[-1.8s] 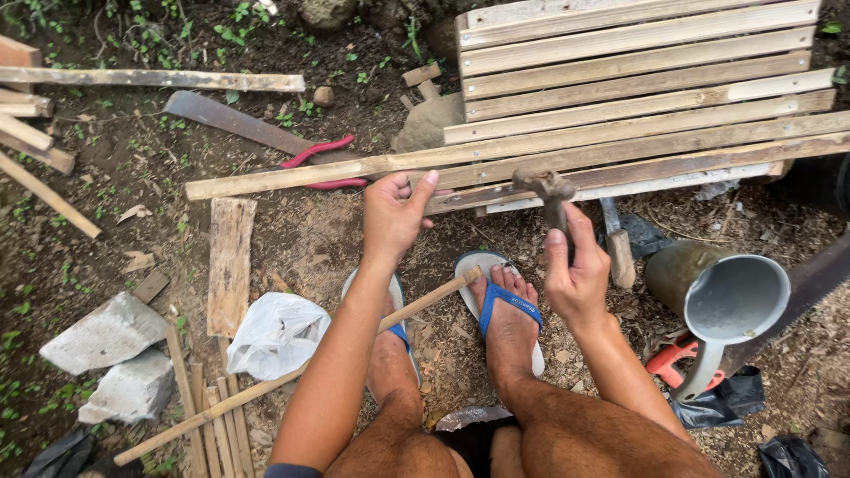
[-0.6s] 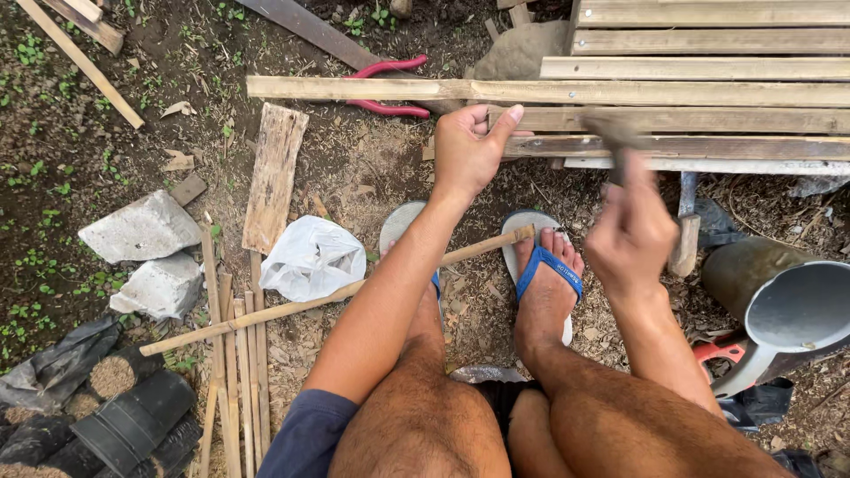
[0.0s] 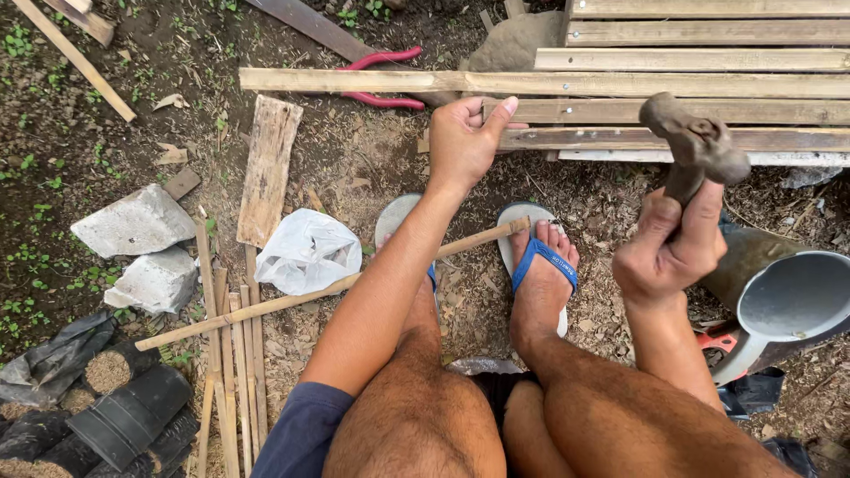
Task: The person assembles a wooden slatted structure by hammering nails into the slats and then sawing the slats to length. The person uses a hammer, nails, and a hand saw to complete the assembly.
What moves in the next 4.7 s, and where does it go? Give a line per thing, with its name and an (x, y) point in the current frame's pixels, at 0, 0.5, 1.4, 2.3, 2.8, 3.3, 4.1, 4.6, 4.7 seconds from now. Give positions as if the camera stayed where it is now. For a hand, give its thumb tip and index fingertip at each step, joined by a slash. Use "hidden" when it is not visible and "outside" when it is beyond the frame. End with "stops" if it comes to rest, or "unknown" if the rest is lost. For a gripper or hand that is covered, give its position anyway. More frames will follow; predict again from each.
hammer: (691, 157) (603, 129) (605, 122) (588, 136) (640, 147) (619, 139) (601, 220) (592, 214) (592, 214)
wooden slatted structure: (701, 73) (701, 73) (701, 73) (701, 73) (701, 73) (701, 73) (796, 43) (776, 44) (781, 42)
left hand: (513, 99)/(507, 122) (511, 106)/(508, 121) (513, 102)/(513, 110) (513, 98)/(510, 117) (512, 98)/(503, 125) (513, 83)/(507, 93) (498, 129)/(497, 108) (506, 128)/(512, 111) (506, 126)/(511, 109)
right hand: (652, 187)/(678, 149) (622, 175)/(641, 137) (621, 169)/(632, 129) (605, 171)/(612, 126) (627, 167)/(650, 129) (615, 166)/(629, 125) (600, 224)/(613, 201) (648, 146)/(626, 142) (650, 149)/(628, 143)

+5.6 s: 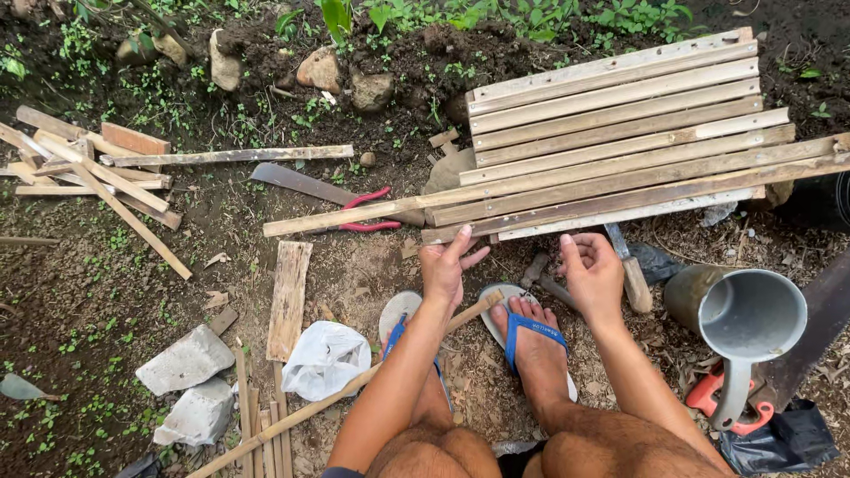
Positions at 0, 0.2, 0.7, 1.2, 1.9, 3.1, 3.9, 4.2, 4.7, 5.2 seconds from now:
wooden slatted structure: (619, 139) (619, 140) (620, 137) (619, 140) (591, 144) stops
small metal nail: hidden hidden hidden hidden hidden hidden hidden hidden (729, 307) (618, 264)
left hand: (466, 231)/(469, 221) (466, 228)/(472, 222) (466, 231)/(471, 224) (467, 230)/(471, 223) (474, 265)/(487, 223) (466, 245)/(479, 216) stops
right hand: (563, 239)/(569, 238) (534, 248)/(538, 226) (506, 253)/(502, 223) (514, 253)/(502, 220) (512, 260)/(504, 222) (729, 273)/(731, 274) (689, 295)/(682, 289) (694, 302)/(687, 299) (735, 315)/(739, 309) (627, 282)/(619, 264)

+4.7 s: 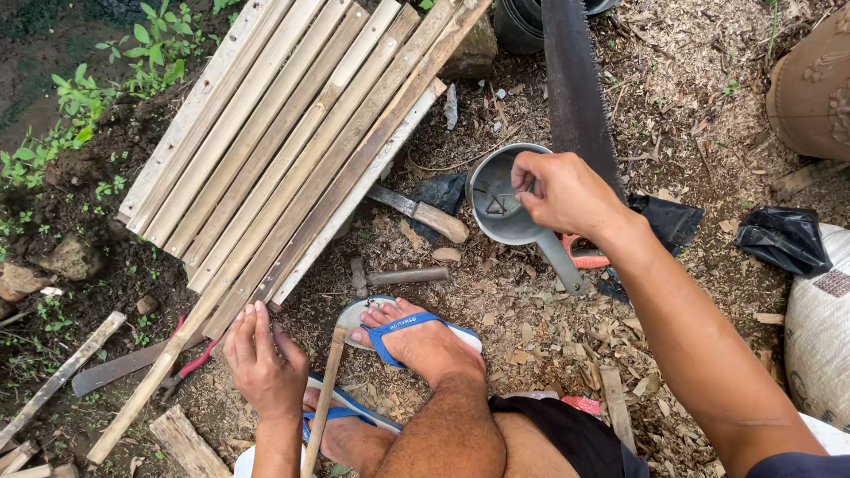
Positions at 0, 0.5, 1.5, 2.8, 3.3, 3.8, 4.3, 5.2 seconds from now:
hammer: (389, 278) (389, 278) (389, 278) (389, 278) (356, 301) (223, 335) (242, 319) (257, 317)
small metal nail: (515, 195) (397, 244) (288, 273) stops
left hand: (273, 326)/(259, 303) (267, 323)/(253, 302) (258, 321)/(239, 318) (254, 306)/(244, 305) stops
right hand: (524, 198)/(524, 190) (397, 266)/(380, 254) (251, 294)/(236, 298) (370, 290)/(367, 278) (392, 294)/(390, 281) (283, 315)/(263, 303) (300, 305)/(282, 290) (305, 306)/(291, 290)

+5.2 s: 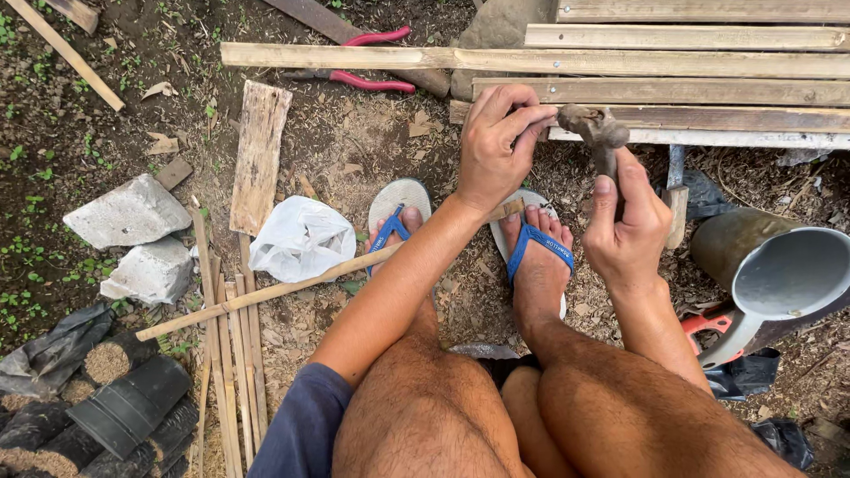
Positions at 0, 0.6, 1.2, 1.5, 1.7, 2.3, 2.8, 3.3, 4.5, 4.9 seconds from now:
hammer: (602, 143) (581, 141) (668, 140) (663, 143) (667, 137) (613, 138) (597, 135) (617, 129) (615, 166) (613, 166)
left hand: (549, 121)/(551, 108) (544, 122)/(548, 110) (544, 121)/(548, 99) (488, 100)/(432, 87) (498, 106)/(473, 99) (499, 100)/(497, 92) (501, 100)/(500, 93) (502, 102)/(503, 99) (498, 101)/(499, 98) (498, 102)/(493, 101)
right hand: (604, 175)/(611, 147) (598, 175)/(605, 142) (641, 164)/(642, 160) (620, 156)/(629, 168) (615, 149)/(630, 162) (612, 166)/(590, 160) (601, 164)/(581, 161) (609, 160)/(606, 145) (606, 203)/(616, 176) (605, 203)/(614, 176)

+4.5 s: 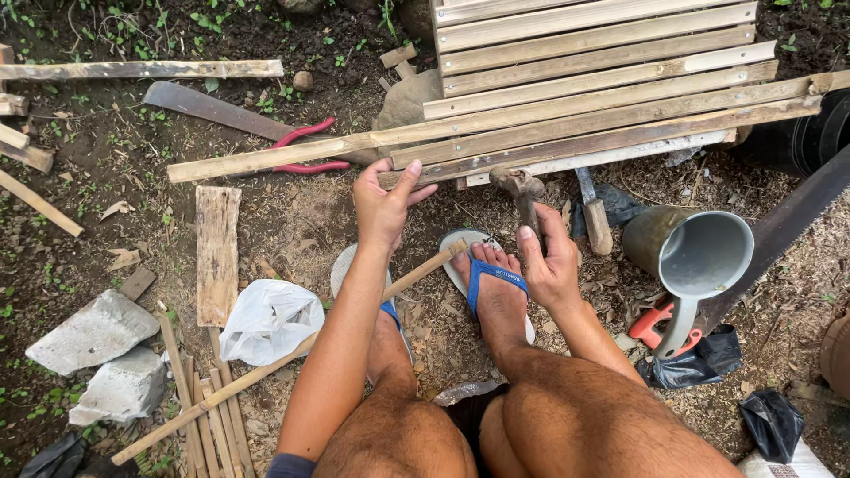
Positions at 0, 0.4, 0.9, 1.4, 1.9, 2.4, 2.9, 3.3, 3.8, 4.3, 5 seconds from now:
hammer: (525, 197) (522, 197) (500, 187) (485, 183) (517, 183) (499, 184) (521, 180) (464, 157) (480, 169) (530, 223) (543, 236)
left hand: (414, 163)/(416, 160) (415, 164)/(412, 163) (419, 161)/(419, 161) (423, 159)/(425, 161) (424, 159)/(425, 160) (423, 160)/(423, 160) (423, 159)/(423, 159) (423, 159)/(423, 162) (426, 158)/(428, 164) (416, 159)/(410, 156) (301, 186)/(303, 171)
right hand: (525, 228)/(527, 205) (524, 228)/(526, 205) (517, 219)/(515, 194) (515, 213)/(512, 181) (525, 212)/(525, 178) (522, 213)/(521, 183) (532, 210)/(531, 178) (489, 185)/(480, 156) (501, 197)/(492, 168) (545, 245)/(544, 223) (528, 270)/(531, 235)

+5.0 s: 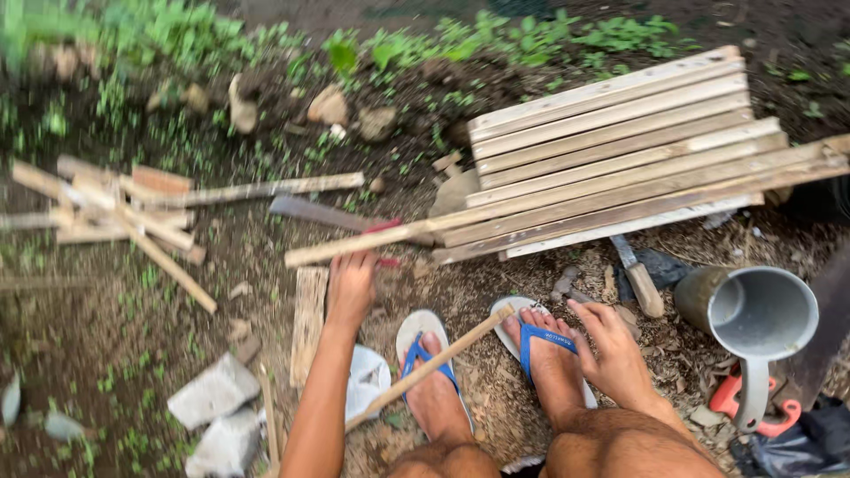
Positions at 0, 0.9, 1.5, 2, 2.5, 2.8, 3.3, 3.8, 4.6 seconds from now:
red-handled pliers: (372, 247) (515, 321) (541, 303) (564, 268) (569, 241) (569, 230) (567, 232) (565, 240) (564, 242)
left hand: (374, 267)/(376, 255) (532, 378)/(555, 363) (440, 278)/(421, 268) (487, 252)/(450, 233) (503, 245)/(462, 232) (500, 242)/(467, 239) (504, 234)/(490, 243) (507, 236)/(488, 249) (501, 235)/(482, 246)
right hand: (573, 333)/(571, 300) (521, 331)/(500, 331) (540, 325)/(524, 318) (562, 274)/(582, 293) (574, 246)/(602, 256) (581, 224)/(607, 235) (594, 236)/(629, 233) (596, 260)/(634, 249) (605, 247)/(637, 239)

